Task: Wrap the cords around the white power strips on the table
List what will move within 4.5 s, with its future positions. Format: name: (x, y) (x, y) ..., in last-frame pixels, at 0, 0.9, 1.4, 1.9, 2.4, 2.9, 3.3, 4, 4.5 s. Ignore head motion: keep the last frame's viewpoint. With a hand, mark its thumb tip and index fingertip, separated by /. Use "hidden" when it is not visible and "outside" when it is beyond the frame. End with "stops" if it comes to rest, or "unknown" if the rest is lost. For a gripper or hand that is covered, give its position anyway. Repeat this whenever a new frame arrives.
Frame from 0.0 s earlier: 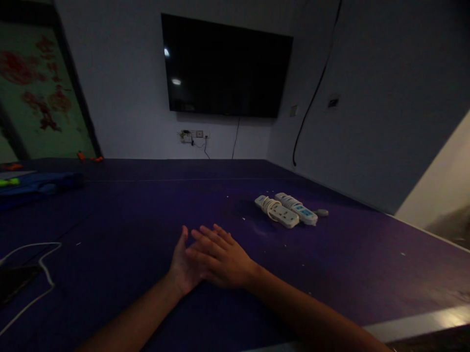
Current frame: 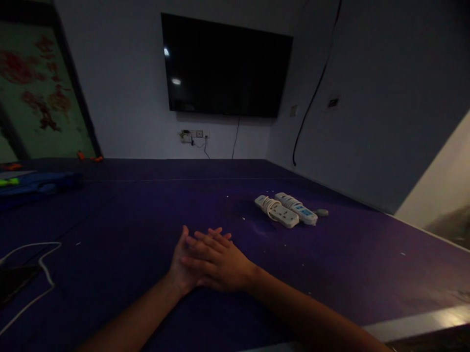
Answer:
white power strip with white cord: (277, 211) (277, 211) (277, 211) (277, 211) (277, 211) (275, 209) (276, 209) (275, 207) (281, 189)
left hand: (190, 227)/(219, 229) (193, 226)/(220, 235) (193, 226)/(220, 235) (193, 227)/(218, 233) (190, 225)/(217, 228) (190, 225)/(218, 230) (190, 226)/(218, 231) (202, 226)/(197, 249) (192, 225)/(193, 249)
right hand: (199, 279)/(184, 257) (197, 286)/(181, 265) (197, 287)/(181, 265) (201, 278)/(187, 257) (243, 214)/(242, 209) (270, 218)/(280, 203) (270, 218)/(281, 205) (272, 216)/(279, 203) (278, 192)/(278, 195)

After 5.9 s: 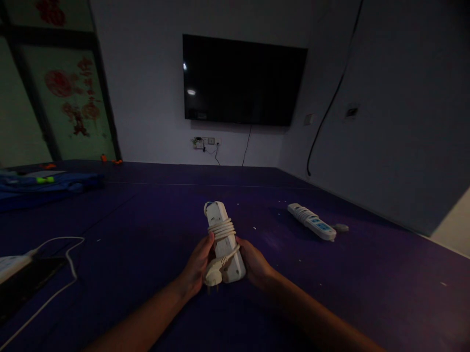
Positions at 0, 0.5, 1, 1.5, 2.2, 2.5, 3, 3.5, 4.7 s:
white power strip with white cord: (225, 242) (223, 245) (222, 246) (213, 248) (209, 241) (215, 244) (211, 247) (210, 247) (217, 253)
left hand: (216, 233)/(226, 236) (211, 231)/(226, 237) (211, 229)/(231, 237) (218, 236)/(223, 243) (208, 231)/(220, 231) (213, 234)/(224, 238) (210, 231)/(219, 240) (206, 229)/(219, 237) (209, 232)/(226, 243)
right hand: (233, 239)/(221, 244) (236, 238)/(231, 251) (237, 240)/(229, 251) (239, 238)/(226, 248) (260, 219)/(254, 218) (268, 219)/(263, 214) (269, 218)/(266, 212) (263, 225)/(257, 219) (226, 258)/(231, 254)

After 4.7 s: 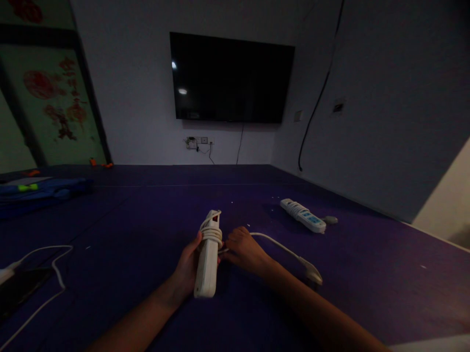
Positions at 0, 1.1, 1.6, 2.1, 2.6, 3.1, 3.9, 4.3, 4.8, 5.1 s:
right hand: (220, 256)/(226, 252) (240, 225)/(244, 230) (249, 218)/(251, 228) (258, 211)/(258, 221) (256, 222)/(245, 212) (226, 248)/(218, 242) (239, 230)/(233, 226) (246, 223)/(243, 220) (262, 218)/(260, 217) (255, 214)/(252, 218)

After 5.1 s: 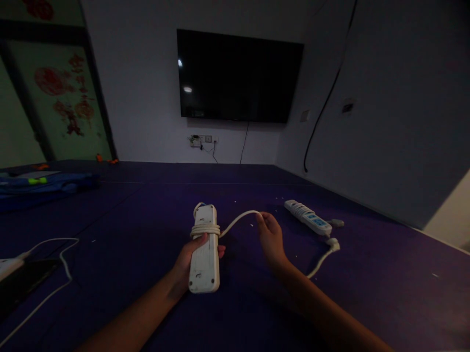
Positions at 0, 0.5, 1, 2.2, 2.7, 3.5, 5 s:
white power strip with white cord: (205, 247) (203, 246) (207, 250) (214, 241) (210, 240) (207, 241) (207, 244)
left hand: (208, 234)/(217, 236) (206, 232)/(215, 236) (212, 236)/(219, 241) (217, 243)/(216, 229) (210, 242)/(213, 226) (205, 244)/(219, 229) (202, 241)/(219, 236)
right hand: (258, 214)/(256, 218) (251, 230)/(246, 227) (234, 238)/(224, 228) (241, 228)/(240, 229) (245, 226)/(244, 228) (249, 219)/(247, 222) (230, 240)/(230, 241)

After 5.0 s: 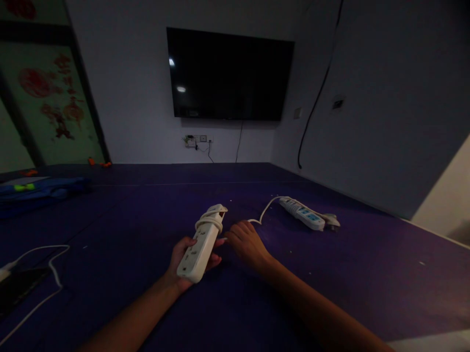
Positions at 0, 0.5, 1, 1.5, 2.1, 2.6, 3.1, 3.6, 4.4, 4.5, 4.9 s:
white power strip with white cord: (203, 244) (204, 248) (210, 254) (204, 251) (203, 249) (203, 250) (207, 256) (197, 244) (206, 242) stops
left hand: (197, 242)/(214, 236) (198, 242)/(220, 245) (211, 246)/(215, 238) (204, 242)/(213, 237) (205, 238)/(211, 235) (205, 239)/(210, 234) (206, 244)/(216, 244) (184, 224)/(207, 231) (204, 234)/(216, 238) stops
right hand: (226, 239)/(226, 240) (235, 231)/(231, 233) (257, 218)/(252, 219) (255, 214)/(248, 204) (228, 240)/(221, 232) (231, 251)/(215, 239) (233, 231)/(227, 224) (235, 226)/(234, 229) (246, 218)/(246, 219) (246, 218)/(246, 220) (250, 217)/(248, 218)

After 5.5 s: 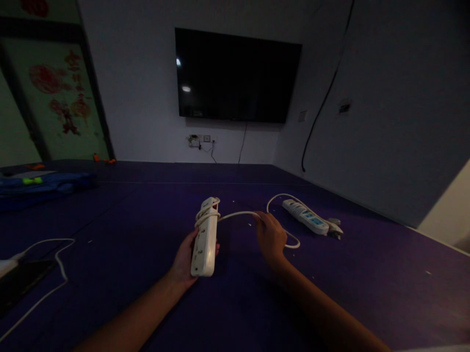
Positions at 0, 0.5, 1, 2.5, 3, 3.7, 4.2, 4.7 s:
white power strip with white cord: (206, 237) (213, 243) (216, 250) (215, 254) (214, 253) (220, 239) (214, 237) (227, 257)
left hand: (200, 230)/(212, 230) (206, 231)/(220, 237) (211, 234)/(220, 234) (209, 241)/(226, 257) (204, 233)/(228, 250) (214, 253)/(213, 225) (202, 245)/(219, 234) (209, 257)/(234, 241)
right hand: (257, 217)/(253, 216) (252, 232)/(238, 214) (234, 240)/(224, 235) (233, 244)/(245, 241) (232, 236)/(247, 242) (238, 223)/(251, 236) (236, 231)/(239, 238) (248, 223)/(247, 228)

